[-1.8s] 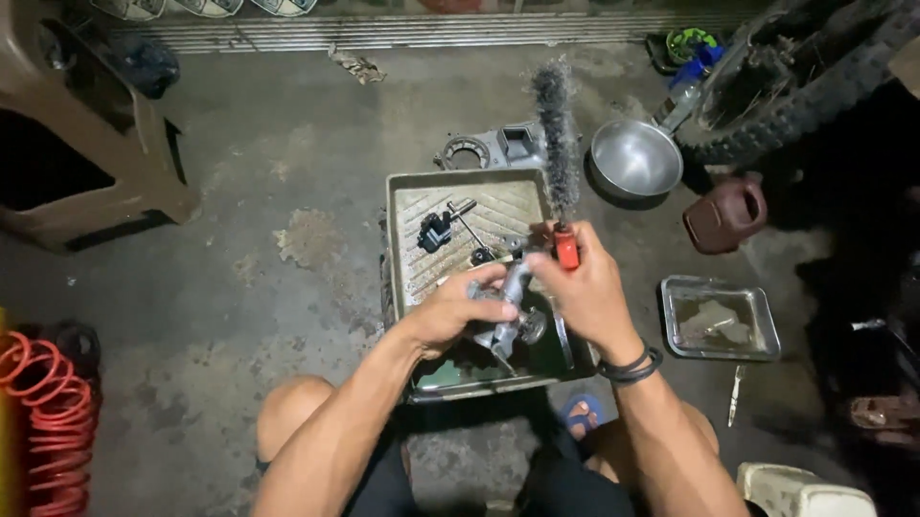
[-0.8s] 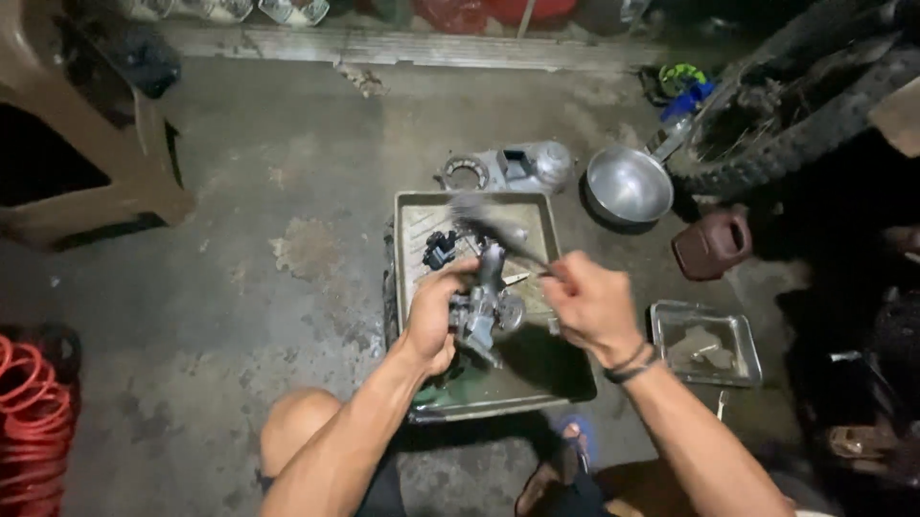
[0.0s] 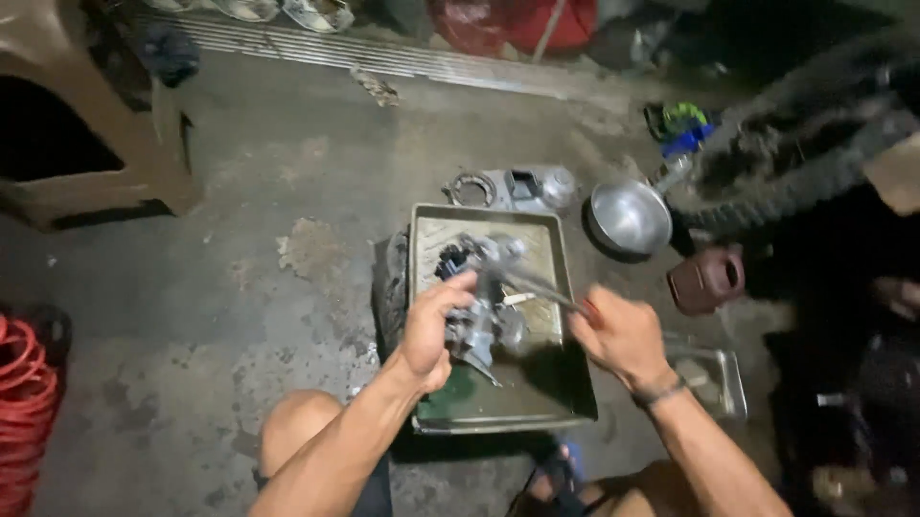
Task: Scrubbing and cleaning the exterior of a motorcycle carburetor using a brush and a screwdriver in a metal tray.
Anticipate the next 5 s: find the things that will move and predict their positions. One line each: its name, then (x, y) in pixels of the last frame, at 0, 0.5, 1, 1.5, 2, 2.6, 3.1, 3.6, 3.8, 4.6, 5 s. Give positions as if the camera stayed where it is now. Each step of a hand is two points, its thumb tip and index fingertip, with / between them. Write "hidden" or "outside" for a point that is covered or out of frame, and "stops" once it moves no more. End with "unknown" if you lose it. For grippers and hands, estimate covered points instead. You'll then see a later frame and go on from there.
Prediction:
grey metal carburetor: (482, 304) (473, 306) (478, 317) (453, 290) (462, 304) (477, 300) (469, 301) (460, 288) (457, 288) (448, 286) (448, 290)
red-handled wire brush: (543, 292) (568, 292) (553, 294) (589, 301) (577, 304) (610, 314) (525, 278) (544, 265) (532, 266) (551, 289) (551, 289)
small white toothbrush: (517, 299) (517, 299) (517, 299) (517, 299) (517, 299) (517, 299) (517, 299) (517, 299) (517, 299) (517, 299) (500, 271)
left hand: (470, 296)/(474, 271) (467, 295)/(472, 270) (460, 302)/(472, 278) (443, 284)/(460, 259) (452, 298)/(463, 273) (466, 298)/(485, 266) (448, 278)/(465, 256) (448, 286)/(469, 265) (441, 282)/(468, 265) (437, 286)/(430, 273) (443, 284)/(446, 274)
right hand: (573, 314)/(596, 324) (582, 321)/(604, 331) (545, 308)/(571, 322) (592, 325)/(612, 335) (568, 314)/(594, 332) (611, 334)/(635, 347) (535, 305)/(557, 310) (557, 293)/(573, 289) (553, 304)/(568, 290) (522, 317)/(525, 315) (529, 304)/(534, 300)

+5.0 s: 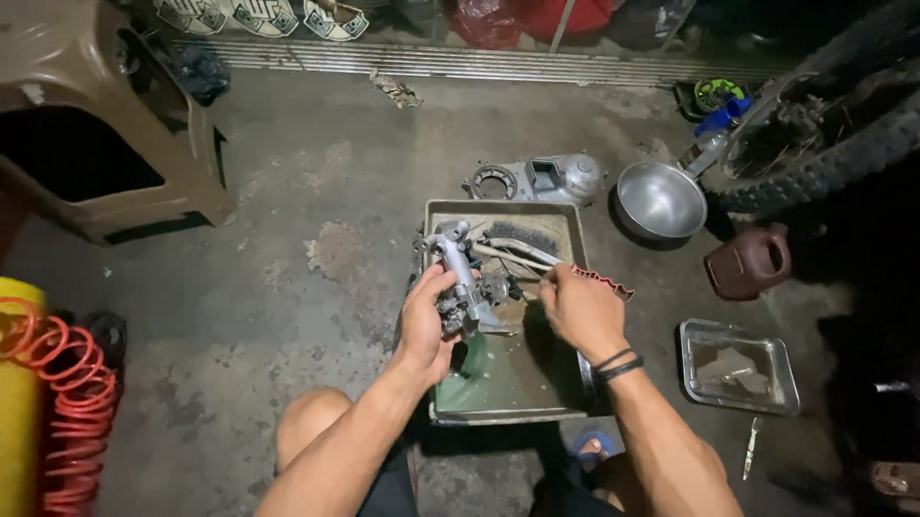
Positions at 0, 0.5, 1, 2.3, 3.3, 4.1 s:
grey metal carburetor: (460, 279) (469, 275) (460, 271) (453, 271) (479, 288) (474, 291)
T-handle screwdriver: (523, 267) (545, 278) (562, 255) (580, 369) (593, 285) (592, 297)
small white toothbrush: (512, 257) (537, 283) stops
left hand: (454, 273)/(458, 263) (466, 276)/(470, 261) (450, 271)/(452, 257) (441, 279)/(435, 269) (463, 260)/(486, 281) (469, 282)/(463, 288)
right hand: (546, 290)/(552, 286) (572, 259)/(574, 265) (623, 225)/(610, 243) (543, 367)/(544, 359) (555, 308)/(543, 294) (537, 328)/(524, 311)

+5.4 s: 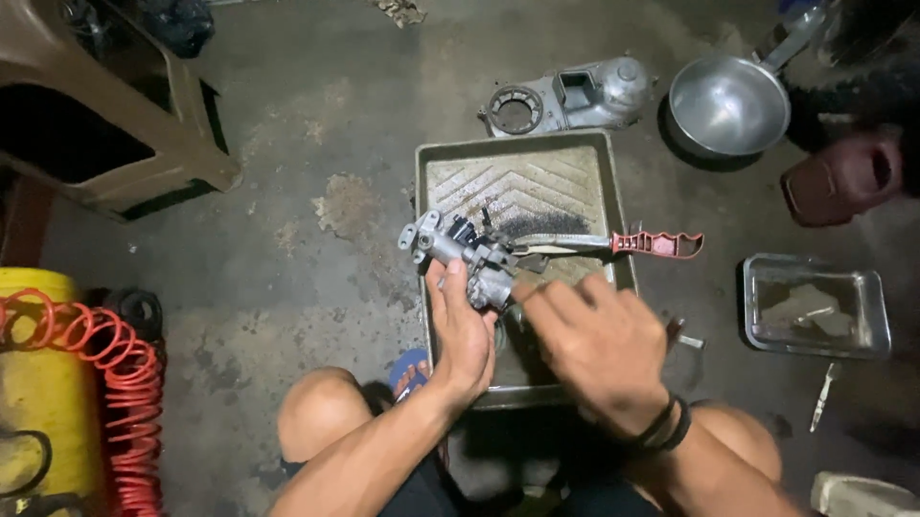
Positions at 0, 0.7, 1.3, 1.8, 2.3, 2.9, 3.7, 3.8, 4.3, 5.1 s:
grey metal carburetor: (463, 261) (464, 262) (466, 265) (463, 262) (455, 266) (455, 269) (447, 263) stops
T-handle screwdriver: (592, 314) (595, 312) (597, 317) (593, 312) (582, 313) (581, 313) (573, 313) stops
left hand: (456, 264)/(448, 258) (452, 266)/(442, 254) (454, 272)/(435, 268) (455, 268)/(444, 258) (446, 263)/(444, 259) (447, 258)/(446, 258) (440, 265)/(433, 251) (442, 266)/(433, 253) (441, 265)/(430, 249) (441, 268)/(434, 257)
right hand: (549, 323)/(530, 298) (533, 289)/(527, 279) (536, 300)/(529, 290) (539, 324)/(531, 301) (519, 321)/(515, 303) (508, 310)/(517, 308) (520, 307)/(516, 299) (517, 312)/(516, 302) (523, 307)/(515, 297) (516, 306)/(507, 296)

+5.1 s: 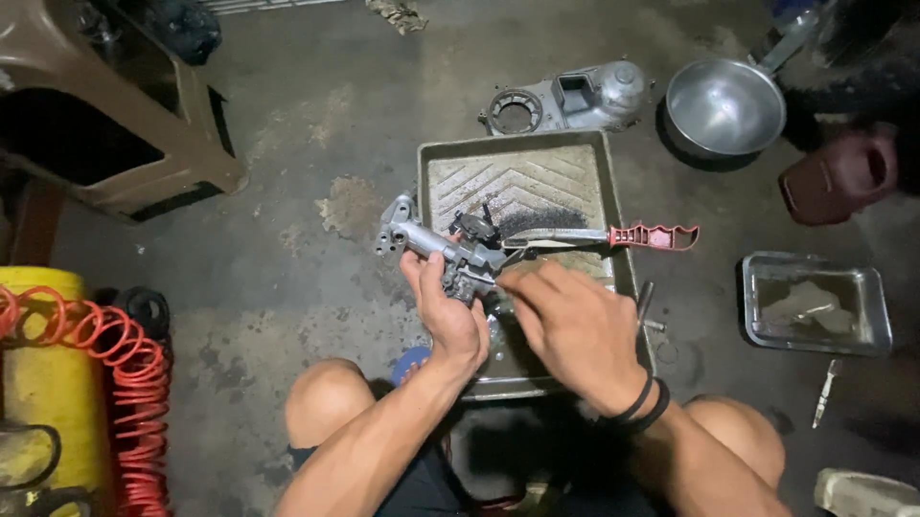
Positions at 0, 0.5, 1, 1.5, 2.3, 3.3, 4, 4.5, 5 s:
grey metal carburetor: (443, 253) (447, 254) (442, 252) (438, 253) (436, 259) (453, 250) (438, 271) (427, 267) (438, 264)
T-handle screwdriver: (565, 302) (568, 306) (565, 301) (564, 307) (561, 311) (564, 300) (578, 345) (572, 325) (573, 323)
left hand: (440, 258)/(434, 249) (441, 261)/(431, 246) (439, 253)/(425, 239) (423, 248)/(410, 252) (425, 256)/(408, 264) (445, 254)/(430, 243) (426, 250)/(425, 242) (425, 240)/(410, 247) (414, 254)/(417, 253)
right hand: (513, 292)/(505, 282) (516, 296)/(506, 287) (516, 294)/(507, 287) (516, 309)/(512, 306) (514, 315)/(506, 306) (530, 298)/(523, 290) (539, 347)/(539, 354) (528, 302)/(511, 294) (527, 318)/(510, 299)

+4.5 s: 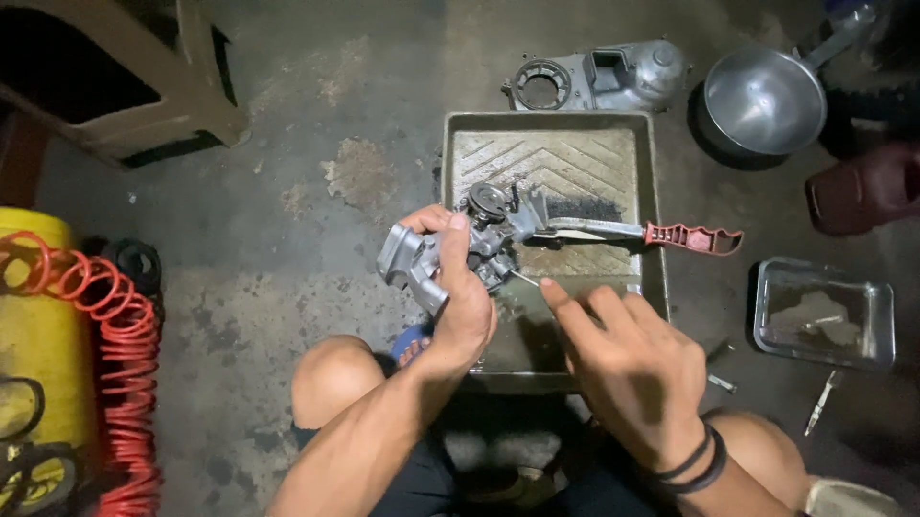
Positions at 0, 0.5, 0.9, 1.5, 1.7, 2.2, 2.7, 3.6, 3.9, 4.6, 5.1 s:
grey metal carburetor: (457, 250) (475, 250) (469, 240) (473, 232) (481, 238) (487, 247) (496, 256) (496, 259) (497, 256) (502, 259) (503, 267)
T-handle screwdriver: (615, 329) (611, 325) (614, 329) (618, 318) (623, 319) (632, 335) (639, 337) (638, 340) (637, 338) (644, 344) (645, 336)
left hand: (458, 220)/(441, 226) (451, 237)/(450, 235) (467, 210)/(450, 225) (499, 203)/(486, 213) (498, 206)/(487, 227) (501, 215)/(491, 236) (510, 221)/(499, 245) (511, 224)/(497, 240) (515, 224)/(501, 244) (520, 229)/(506, 247) (517, 240)/(505, 254)
right hand: (566, 299)/(548, 289) (560, 315)/(542, 292) (562, 318)/(552, 300) (589, 282)/(556, 268) (608, 289)/(558, 273) (597, 312)/(559, 286) (577, 317)/(566, 286) (591, 319)/(564, 294) (581, 311)/(568, 293) (590, 311)/(573, 305) (583, 306)/(592, 316)

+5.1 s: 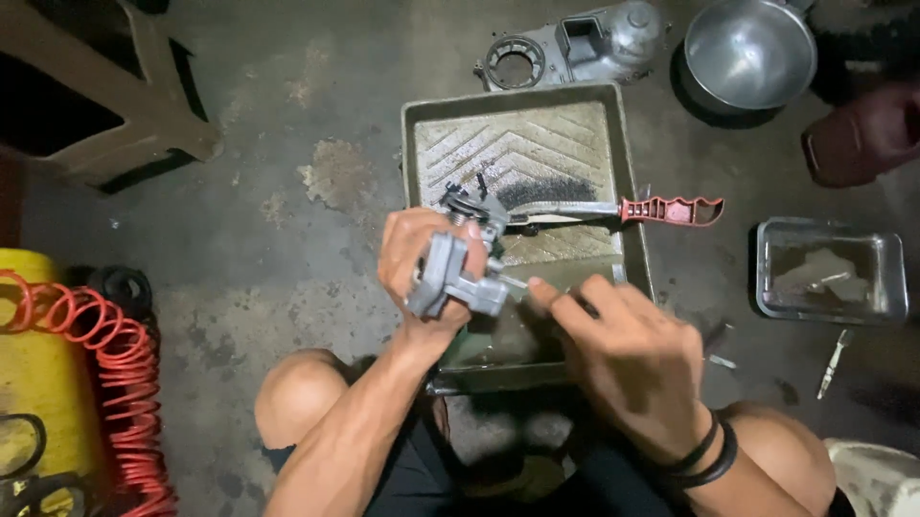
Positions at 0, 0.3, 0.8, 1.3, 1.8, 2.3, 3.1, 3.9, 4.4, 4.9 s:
grey metal carburetor: (459, 260) (458, 273) (457, 273) (453, 268) (449, 268) (462, 268) (462, 264) (455, 241) (458, 251) (466, 267)
T-handle screwdriver: (611, 319) (609, 327) (613, 325) (616, 323) (612, 323) (622, 328) (621, 322) (613, 322) (617, 330) (620, 336)
left hand: (469, 230)/(461, 246) (461, 243)/(457, 260) (468, 244)/(462, 264) (465, 233)/(462, 257) (458, 234)/(458, 257) (474, 232)/(466, 250) (476, 232)/(468, 248) (487, 220)/(464, 246) (492, 222)/(471, 252) (491, 236)/(468, 260)
right hand: (544, 293)/(556, 302) (553, 314)/(551, 314) (557, 315)/(549, 301) (552, 308)/(539, 291) (534, 305)/(564, 321) (564, 309)/(541, 294) (576, 313)/(555, 309) (574, 312)/(542, 293) (571, 321)/(539, 299) (566, 319)/(543, 305)

